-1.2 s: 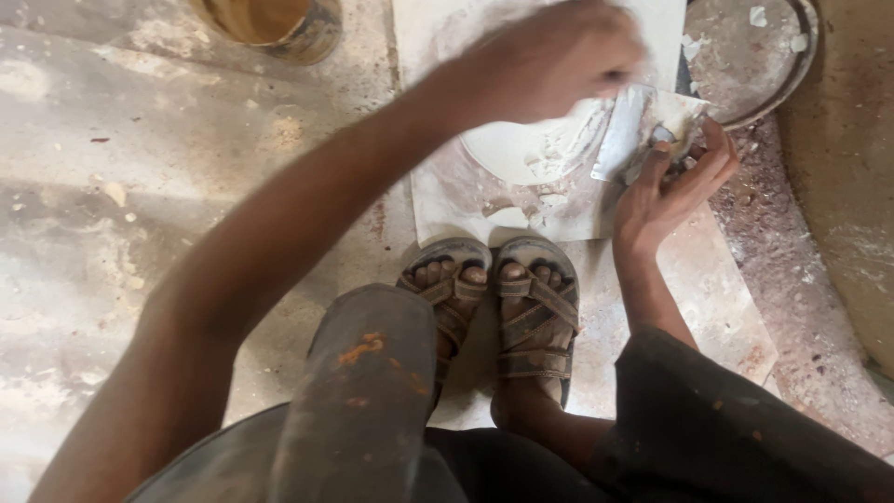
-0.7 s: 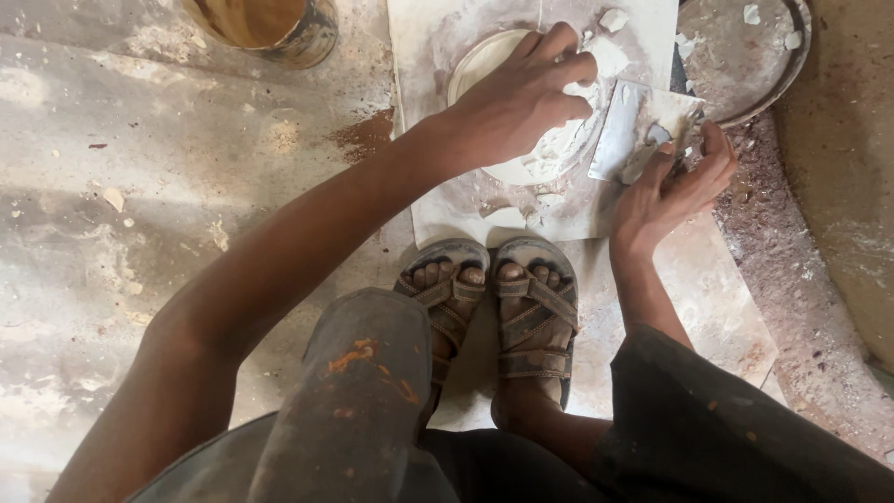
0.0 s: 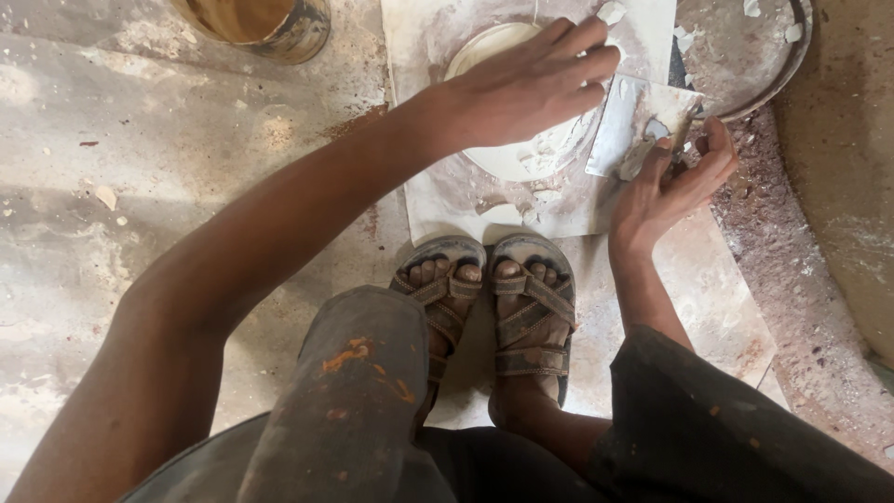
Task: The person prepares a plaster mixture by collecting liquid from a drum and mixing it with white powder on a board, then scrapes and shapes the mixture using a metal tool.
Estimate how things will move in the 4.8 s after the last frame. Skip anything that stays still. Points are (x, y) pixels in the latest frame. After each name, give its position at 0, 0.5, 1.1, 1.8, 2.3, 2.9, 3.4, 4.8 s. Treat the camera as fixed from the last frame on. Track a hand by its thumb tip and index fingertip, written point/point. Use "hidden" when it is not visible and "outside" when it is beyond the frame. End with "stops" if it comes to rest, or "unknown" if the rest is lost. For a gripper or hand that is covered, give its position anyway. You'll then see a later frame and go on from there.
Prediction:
left hand: (575, 97)/(577, 87) (605, 130)/(590, 130) (565, 140)/(565, 142) (568, 124)/(565, 131) (565, 110)/(557, 110) (646, 61)/(734, 32) (582, 125)/(578, 125) (589, 134)/(587, 115)

